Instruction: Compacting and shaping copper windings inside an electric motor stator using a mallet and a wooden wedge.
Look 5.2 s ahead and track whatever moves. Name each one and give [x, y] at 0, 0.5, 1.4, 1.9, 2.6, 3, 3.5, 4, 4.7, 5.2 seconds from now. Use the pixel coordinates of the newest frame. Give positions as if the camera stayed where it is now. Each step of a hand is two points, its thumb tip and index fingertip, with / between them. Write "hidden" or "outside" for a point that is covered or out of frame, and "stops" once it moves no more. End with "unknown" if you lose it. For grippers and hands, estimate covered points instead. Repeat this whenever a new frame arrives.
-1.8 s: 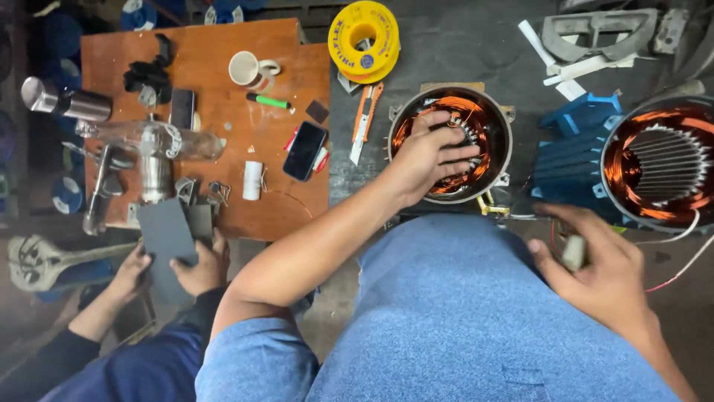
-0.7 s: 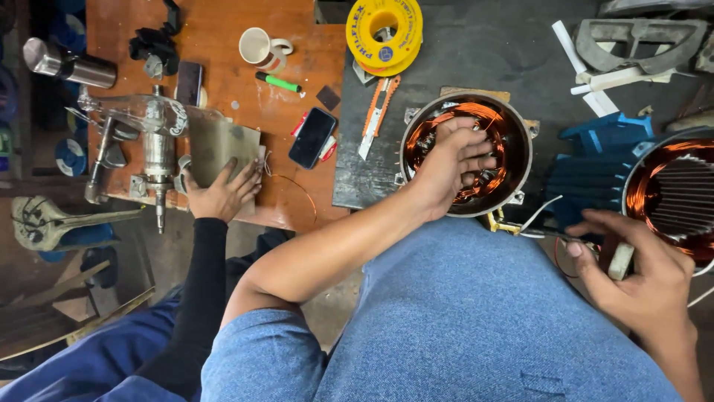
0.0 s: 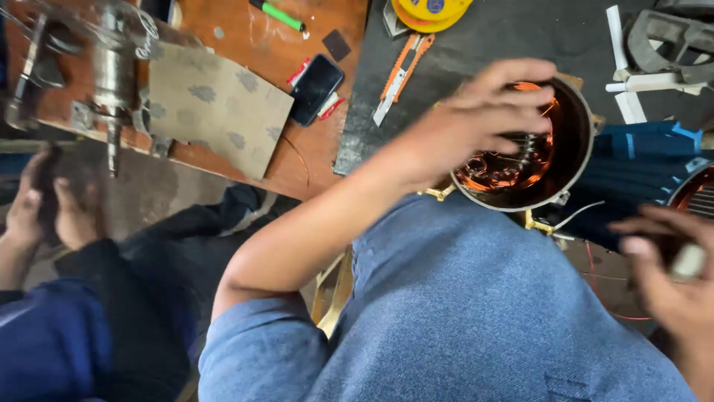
flat wooden wedge: [686, 261] [658, 181] [617, 137] [648, 111] [652, 123] [643, 90] [666, 45] [633, 47] [641, 97] [675, 76]
left hand: [541, 125]/[554, 77] [501, 131]/[517, 115] [522, 125]/[527, 119] [528, 120]/[523, 121] [516, 126]/[515, 125] [503, 127]/[500, 127] [508, 128]/[524, 101] [511, 127]/[511, 103] [451, 112]/[463, 72] [452, 128]/[449, 95]
right hand: [629, 241]/[649, 213] [696, 223]/outside [573, 129]/[577, 143] [618, 87]/[610, 112] [616, 150]/[620, 148] [604, 100]/[596, 122] [672, 68]/[655, 70] [628, 89]/[625, 84] [622, 102]/[616, 112] [654, 76]/[708, 51]

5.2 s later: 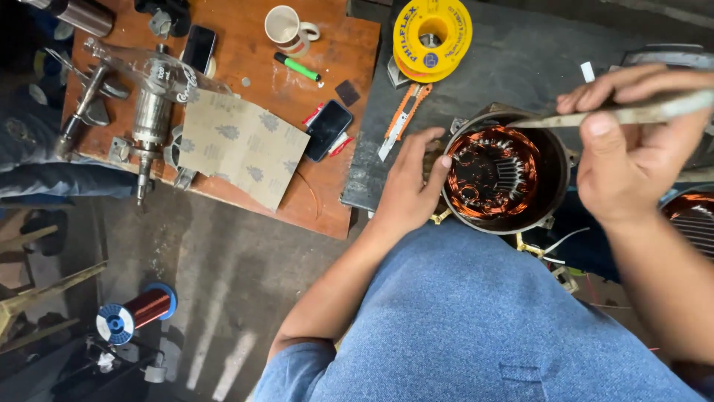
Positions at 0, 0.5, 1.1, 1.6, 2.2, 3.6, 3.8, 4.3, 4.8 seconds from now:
grey motor stator with copper windings: [504, 173] [502, 172] [503, 170] [503, 171] [502, 174] [518, 183] [509, 180] [515, 173] [506, 180]
flat wooden wedge: [614, 114] [562, 103] [583, 111] [545, 107] [542, 114] [664, 161] [682, 150] [549, 132] [472, 135]
left hand: [446, 159]/[443, 132] [447, 158]/[445, 130] [448, 157]/[445, 134] [448, 157]/[443, 131] [447, 156]/[445, 137] [482, 146]/[480, 142] [477, 157]/[476, 158] [445, 189]/[432, 148] [464, 214]/[432, 155]
right hand: [597, 114]/[636, 96] [534, 92]/[553, 93] [549, 80]/[570, 99] [501, 89]/[513, 109] [489, 115]/[516, 124] [602, 145]/[629, 170] [615, 135]/[633, 165] [489, 133]/[520, 141] [449, 161]/[471, 156]

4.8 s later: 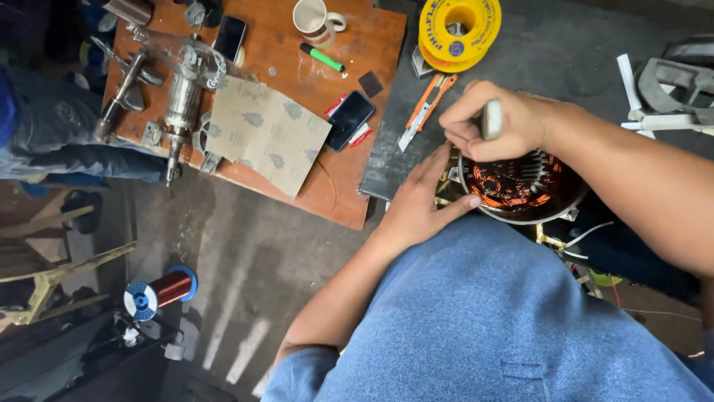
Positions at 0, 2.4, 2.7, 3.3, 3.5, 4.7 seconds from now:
grey motor stator with copper windings: [522, 165] [533, 169] [544, 176] [554, 171] [557, 168] [563, 169]
flat wooden wedge: [490, 121] hidden [619, 203] [670, 205] [658, 209] [587, 233]
left hand: [478, 203]/[449, 143] [486, 205]/[475, 125] [476, 220]/[474, 151] [480, 218]/[476, 150] [478, 218]/[475, 149] [478, 223]/[487, 146]

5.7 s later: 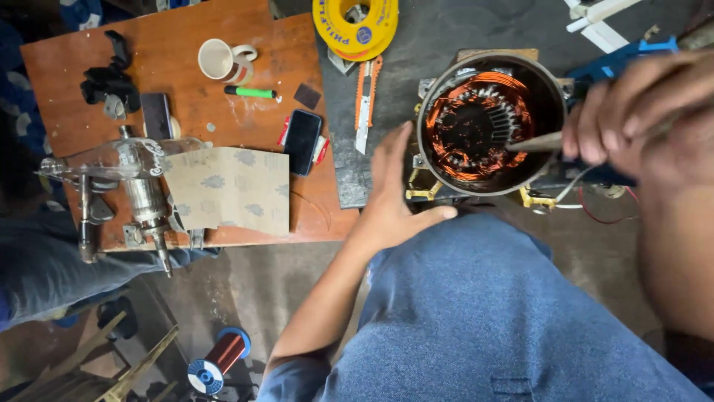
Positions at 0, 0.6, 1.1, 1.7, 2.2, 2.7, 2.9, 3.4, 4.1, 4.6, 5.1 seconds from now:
grey motor stator with copper windings: [493, 125] [489, 126] [490, 125] [493, 127] [493, 130] [503, 131] [493, 133] [493, 133] [495, 126] [491, 135] [478, 126]
flat wooden wedge: [563, 138] [583, 138] [612, 141] [569, 41] [601, 78] [624, 47] [630, 39] [535, 45] hidden hidden hidden
left hand: [452, 207]/[409, 126] [450, 152]/[454, 106] [435, 161]/[456, 103] [474, 145]/[496, 78] [476, 127]/[493, 85] [473, 120]/[489, 71] [406, 126]/[411, 91] [417, 179]/[408, 148] [464, 165]/[431, 128] [458, 176]/[417, 127] [391, 178]/[400, 144]
right hand: [667, 147]/[603, 142] [529, 170]/[534, 168] [567, 160]/[569, 162] [539, 69]/[522, 56] [586, 108]/[563, 111] unknown

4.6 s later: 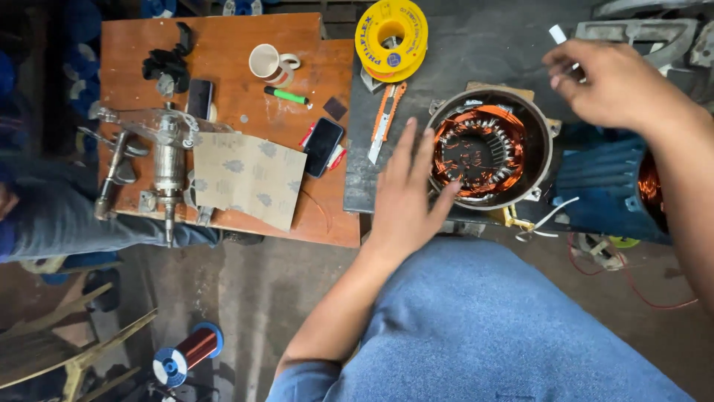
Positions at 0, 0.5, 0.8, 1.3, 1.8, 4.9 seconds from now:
flat wooden wedge: hidden hidden hidden hidden [542, 99] [553, 113]
left hand: [455, 180]/[428, 132] [397, 172]/[410, 147] [420, 79]/[435, 101] [475, 142]/[488, 112] [469, 148]/[487, 107] [544, 152]/[559, 123]
right hand: [554, 79]/[546, 59] [517, 77]/[505, 88] [545, 152]/[533, 139] [508, 173]/[548, 135] [511, 176]/[528, 145] unknown

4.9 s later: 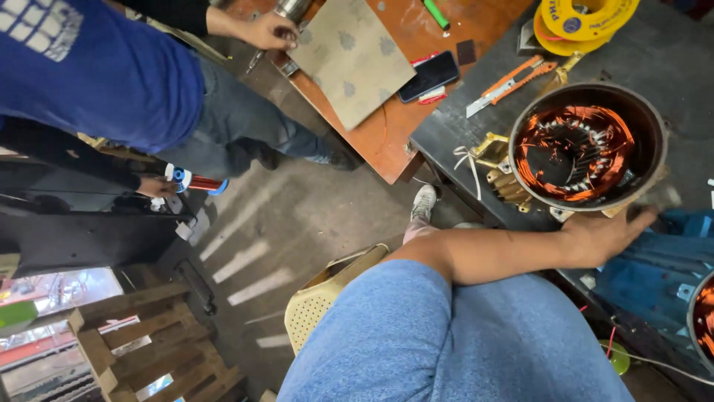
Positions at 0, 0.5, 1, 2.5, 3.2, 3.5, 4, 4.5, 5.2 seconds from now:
flat wooden wedge: [656, 201] [594, 230] [591, 147] [512, 180] [590, 111] [622, 124] [656, 82] [663, 90] [628, 118]
mallet with pale head and black handle: hidden hidden hidden outside outside outside outside outside [659, 131]
left hand: [615, 227]/[654, 212] [524, 268]/[602, 211] [548, 177]/[592, 136] [517, 177]/[522, 187] [524, 110]/[545, 95] [584, 108]/[600, 103] outside/[688, 90] outside/[669, 86] [696, 98]/[664, 113]

